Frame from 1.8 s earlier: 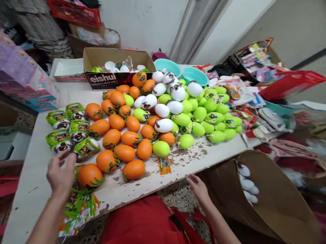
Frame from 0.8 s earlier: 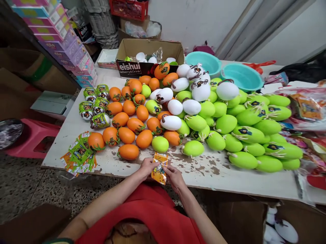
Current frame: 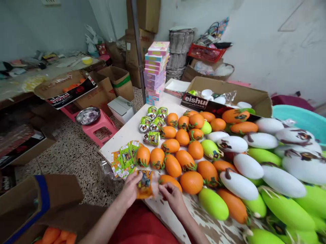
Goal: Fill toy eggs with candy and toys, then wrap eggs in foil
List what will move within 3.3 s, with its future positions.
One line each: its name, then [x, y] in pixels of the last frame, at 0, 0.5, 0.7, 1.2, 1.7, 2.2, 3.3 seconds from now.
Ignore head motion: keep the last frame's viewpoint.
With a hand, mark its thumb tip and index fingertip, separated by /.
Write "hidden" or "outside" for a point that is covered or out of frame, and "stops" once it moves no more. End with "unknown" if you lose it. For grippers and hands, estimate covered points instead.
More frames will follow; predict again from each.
orange printed wrapper sleeve: [146, 184] [117, 161] [119, 164] [131, 169] [149, 179] [158, 190] [155, 178]
orange toy egg: [143, 156] [139, 152] [137, 154] [149, 175] [152, 189] [160, 211] [156, 184]
left hand: [143, 173]/[146, 173] [118, 159]/[119, 160] [121, 160]/[121, 161] [134, 162]/[136, 161] [146, 170]/[146, 162] [155, 204]/[160, 182] [151, 185]/[154, 175]
right hand: [160, 183]/[162, 189] [136, 160]/[145, 148] [136, 160]/[141, 148] [148, 179]/[149, 166] [155, 196]/[150, 176] [165, 197]/[156, 187] [162, 183]/[158, 177]

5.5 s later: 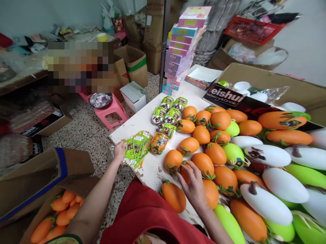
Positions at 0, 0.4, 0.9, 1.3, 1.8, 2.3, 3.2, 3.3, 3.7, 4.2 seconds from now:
green toy egg: [229, 225] [229, 225] [229, 225] [229, 225] [229, 225] [227, 225] [224, 206] [224, 204] [229, 207] [229, 240]
green printed wrapper sleeve: hidden [158, 166] [188, 166] [192, 178] [203, 181] [203, 183] [193, 185] [195, 187] [188, 178] [183, 178]
right hand: [178, 172]/[181, 165] [161, 166]/[159, 169] [196, 170]/[193, 171] [199, 172]/[195, 176] [216, 192]/[207, 192] [219, 227]/[239, 222] [234, 220]/[230, 196] [232, 220]/[230, 195] [239, 226]/[236, 201] outside/[237, 229]

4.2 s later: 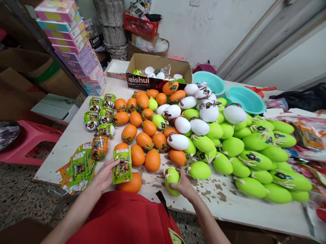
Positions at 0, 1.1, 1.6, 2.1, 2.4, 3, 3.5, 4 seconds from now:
green toy egg: [172, 181] [169, 171] stops
green printed wrapper sleeve: [122, 166] [132, 157] [123, 162] [119, 165] [119, 164] [121, 162] [120, 177] [119, 185]
white toy egg: [178, 141] [157, 151] [139, 173] [122, 179] [119, 178] [120, 176] [116, 194] [114, 185]
left hand: [122, 160]/[121, 159] [125, 152]/[128, 150] [121, 156]/[124, 155] [121, 160]/[120, 164] [117, 160]/[116, 164] [109, 174]/[116, 168] [107, 195]/[119, 177] [105, 197]/[117, 176]
right hand: [171, 184]/[174, 170] [153, 162]/[164, 141] [147, 164]/[141, 161] [126, 184]/[120, 165] [121, 188]/[118, 164] [115, 189]/[120, 159] [117, 189]/[113, 181] [112, 200]/[114, 179]

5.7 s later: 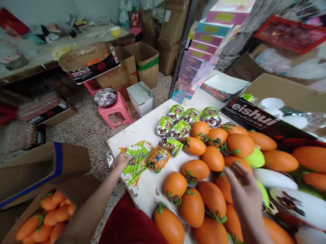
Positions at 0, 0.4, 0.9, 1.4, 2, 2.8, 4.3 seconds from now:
green printed wrapper sleeve: [132, 157] [128, 162] [145, 196] [184, 212] [182, 223] [183, 207] [193, 226]
white toy egg: [298, 207] [298, 207] [298, 207] [298, 207] [298, 207] [310, 206] outside
left hand: [131, 155]/[128, 157] [126, 156]/[126, 159] [143, 187]/[138, 192] [179, 204]/[169, 207] [193, 219]/[190, 209] [183, 196]/[178, 187] [197, 215]/[196, 209]

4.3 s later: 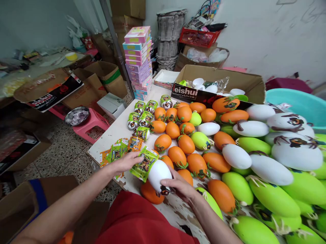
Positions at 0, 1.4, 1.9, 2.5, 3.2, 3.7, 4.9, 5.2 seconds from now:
green printed wrapper sleeve: [145, 163] [147, 191] [142, 174] [123, 129] stops
white toy egg: [160, 177] [148, 193] [143, 172] [124, 131] stops
green printed wrapper sleeve: hidden hidden hidden [117, 153] [113, 154] [129, 163] [150, 158] [157, 171]
white toy egg: [236, 157] [236, 157] [236, 157] [236, 157] [236, 157] [236, 157] [206, 164] [177, 175]
left hand: [148, 157]/[151, 158] [140, 198]/[151, 182] [138, 178]/[144, 165] [128, 128]/[126, 133] [112, 152]/[111, 154] [124, 158]/[123, 163] [152, 153]/[154, 151] [160, 166]/[164, 163]
right hand: [162, 181]/[156, 165] [150, 200]/[150, 185] [150, 189]/[151, 173] [161, 171]/[162, 171] [156, 174]/[157, 174] [137, 167]/[139, 164] [215, 167]/[209, 153] [189, 172]/[178, 163]

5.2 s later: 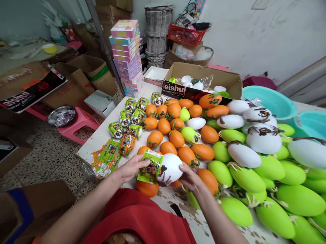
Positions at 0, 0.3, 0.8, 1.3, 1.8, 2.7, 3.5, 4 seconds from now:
green printed wrapper sleeve: [150, 167] [143, 163] [146, 172] [143, 173] [143, 182] [143, 172] [131, 99] [132, 100]
white toy egg: [169, 169] [163, 172] [151, 186] [143, 190] [143, 193] [144, 171] [131, 103] [132, 104]
left hand: [152, 162]/[157, 159] [148, 159]/[149, 157] [154, 167]/[153, 169] [143, 181]/[149, 171] [138, 195]/[146, 174] [139, 181]/[145, 170] [136, 106]/[133, 106] [133, 100]/[130, 101]
right hand: [179, 165]/[170, 157] [166, 169]/[161, 166] [154, 187]/[147, 168] [152, 188]/[146, 168] [147, 191]/[146, 176] [145, 182]/[145, 170] [161, 160]/[160, 159] unknown

